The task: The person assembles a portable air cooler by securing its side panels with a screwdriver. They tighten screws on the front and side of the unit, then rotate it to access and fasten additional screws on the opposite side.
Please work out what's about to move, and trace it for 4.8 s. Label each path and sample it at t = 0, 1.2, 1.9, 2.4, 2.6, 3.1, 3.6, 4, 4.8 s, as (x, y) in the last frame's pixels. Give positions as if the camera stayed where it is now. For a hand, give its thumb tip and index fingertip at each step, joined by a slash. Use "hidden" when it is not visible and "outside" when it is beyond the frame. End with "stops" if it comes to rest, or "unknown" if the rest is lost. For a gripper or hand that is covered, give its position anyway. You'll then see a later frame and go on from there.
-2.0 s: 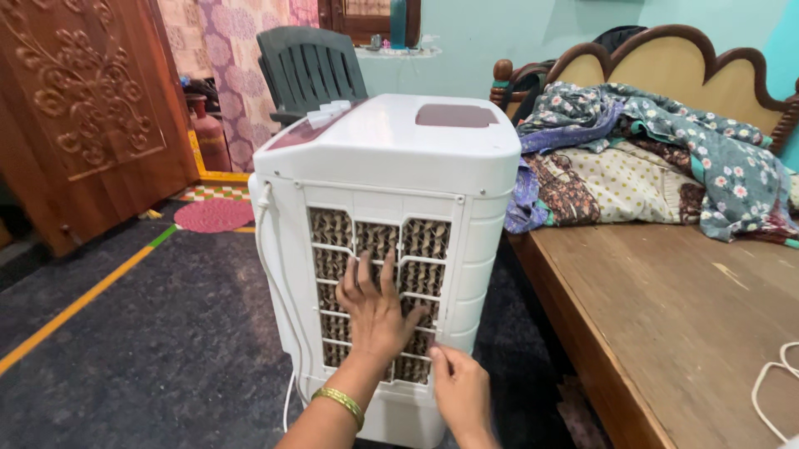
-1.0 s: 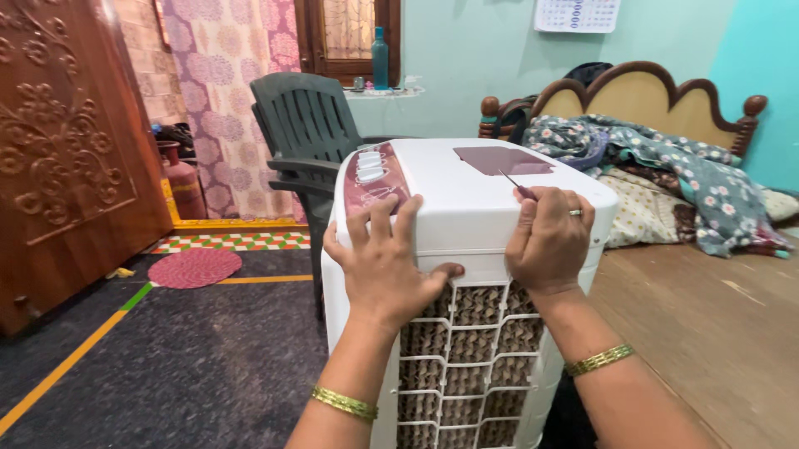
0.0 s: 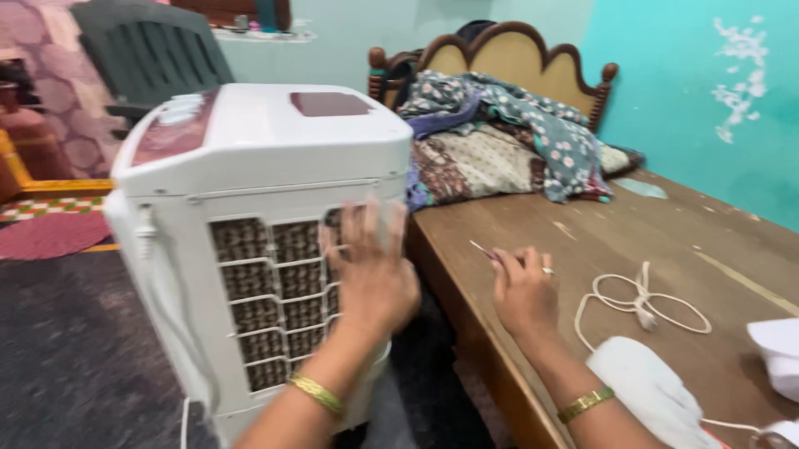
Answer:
small maroon-handled screwdriver: (492, 256) (552, 331) stops
white cleaning cloth: (647, 389) (654, 411) (339, 231) (209, 198) (341, 195) (327, 233) (446, 291) (642, 260) (655, 331)
left hand: (401, 263)/(394, 207) (603, 420)/(598, 356) (266, 211)/(271, 194) (143, 169)/(147, 145) (139, 173)/(141, 145) (163, 187)/(137, 150) (191, 201)/(161, 172) (497, 304)/(504, 269) (725, 326)/(737, 285)
right hand: (495, 264)/(495, 251) (623, 331)/(620, 325) (320, 220)/(388, 140) (253, 204)/(258, 154) (368, 166)/(398, 132) (339, 220)/(345, 172) (436, 285)/(421, 245) (610, 263)/(594, 227) (730, 321)/(765, 281)

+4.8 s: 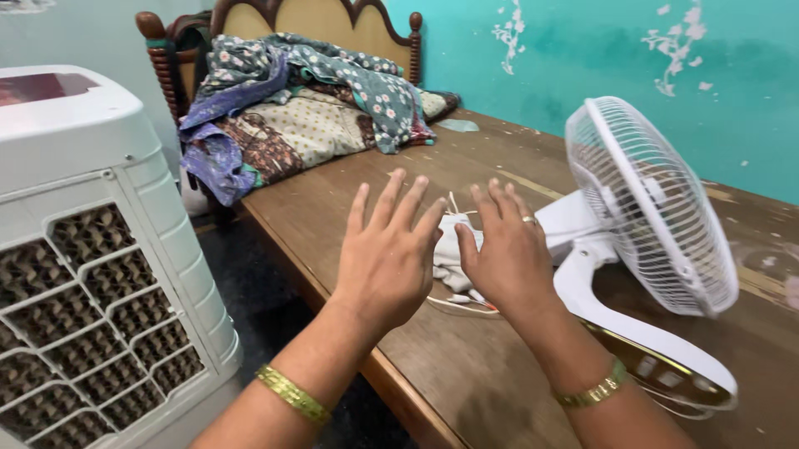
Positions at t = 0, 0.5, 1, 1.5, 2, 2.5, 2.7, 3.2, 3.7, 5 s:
left hand: (434, 237)/(439, 198) (585, 381)/(552, 301) (568, 448)/(565, 378) (603, 411)/(602, 351) (654, 426)/(639, 353) outside/(715, 383) (713, 444)/(701, 370) (649, 381)/(627, 318) outside/(709, 398) (433, 340)/(407, 294)
right hand: (462, 229)/(480, 188) (584, 326)/(608, 260) (638, 361)/(634, 323) (627, 358)/(623, 328) (687, 387)/(689, 349) (718, 400)/(710, 364) (715, 389)/(706, 353) (709, 385)/(703, 332) outside (448, 291)/(443, 283)

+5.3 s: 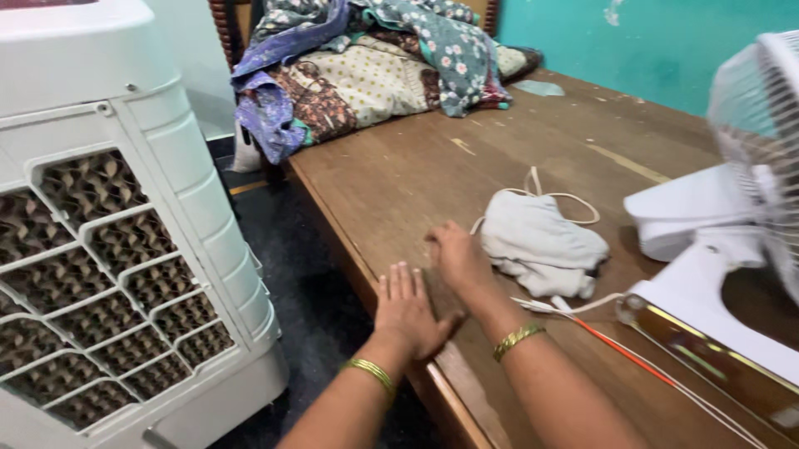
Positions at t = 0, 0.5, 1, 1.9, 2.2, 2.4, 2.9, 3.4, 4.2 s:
left hand: (460, 313)/(415, 268) (454, 305)/(400, 256) (446, 310)/(410, 266) outside outside outside outside outside outside
right hand: (437, 242)/(430, 237) (442, 235)/(435, 228) (429, 248)/(429, 242) outside outside outside outside outside outside

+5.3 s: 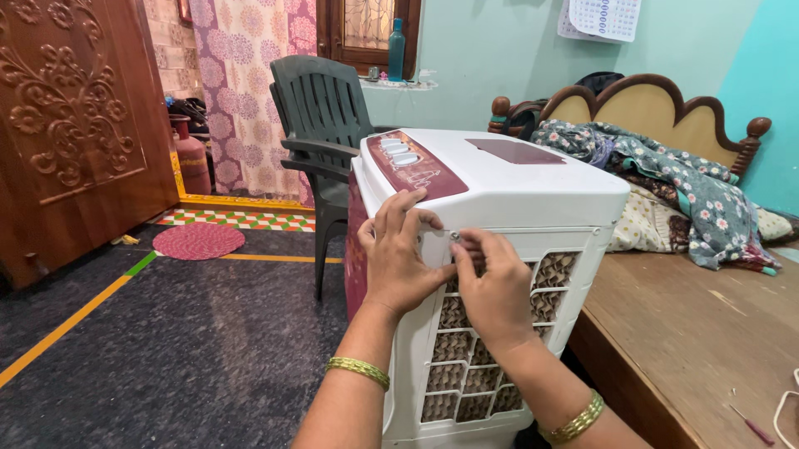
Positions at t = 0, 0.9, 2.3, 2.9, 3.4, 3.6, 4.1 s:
small metal screw: hidden hidden hidden (630, 277) (600, 233) stops
left hand: (457, 261)/(435, 224) (443, 266)/(430, 225) (758, 441)/(749, 395) (600, 272)/(591, 194) (578, 261)/(584, 183) stops
right hand: (459, 246)/(465, 236) (474, 253)/(489, 251) (732, 390)/(727, 385) (647, 277)/(649, 273) (605, 242)/(612, 233) stops

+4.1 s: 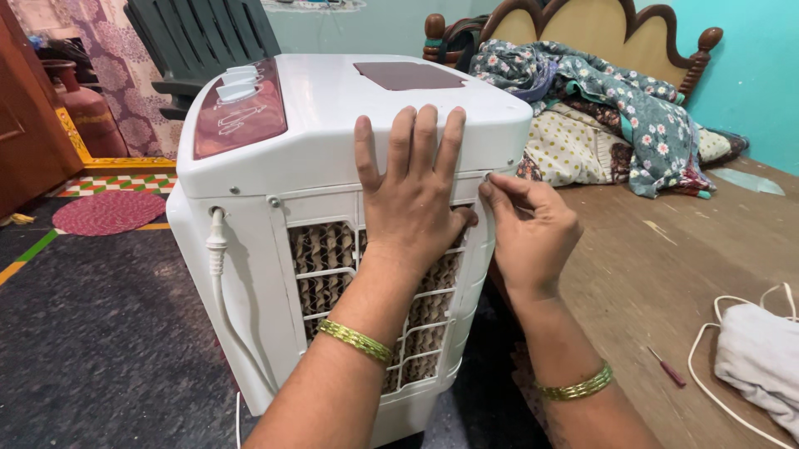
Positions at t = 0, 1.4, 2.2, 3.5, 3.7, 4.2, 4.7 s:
small maroon-handled screwdriver: (669, 370) (669, 370) hidden (589, 253) (544, 220) (519, 206) (521, 202)
left hand: (466, 216)/(456, 111) (463, 212)/(449, 109) (484, 233)/(496, 167) (486, 214)/(520, 131) (470, 233)/(435, 109) (479, 197)/(473, 144) (484, 194)/(463, 155)
right hand: (489, 184)/(498, 175) (489, 186)/(500, 180) (559, 264)/(586, 252) (594, 264)/(596, 254) (541, 228)/(548, 217) (515, 210)/(521, 202) (513, 202)/(522, 198)

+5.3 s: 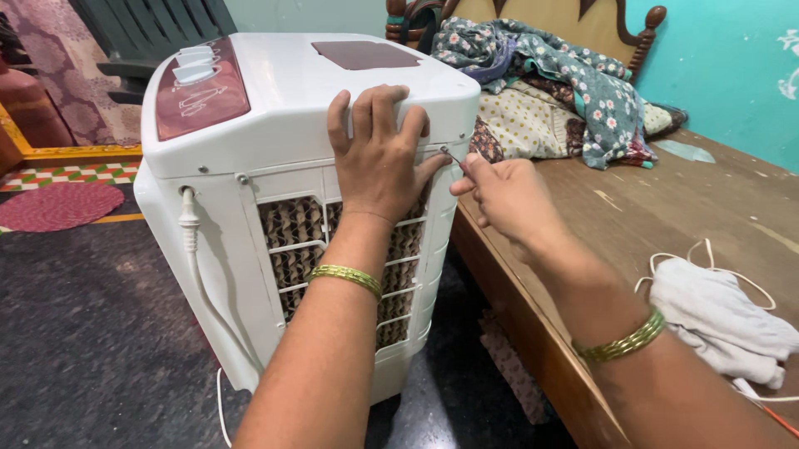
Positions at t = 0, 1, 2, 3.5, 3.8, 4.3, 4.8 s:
small maroon-handled screwdriver: (464, 167) hidden hidden hidden hidden (457, 147) hidden
left hand: (443, 161)/(417, 131) (435, 175)/(421, 112) (444, 156)/(444, 151) (443, 157)/(433, 151) (425, 179)/(418, 104) (437, 177)/(426, 104) (409, 175)/(405, 84)
right hand: (464, 154)/(454, 187) (467, 167)/(477, 164) (461, 167)/(482, 139) (460, 149)/(476, 167) (452, 160)/(466, 163) (461, 150)/(486, 147) (447, 159)/(465, 167)

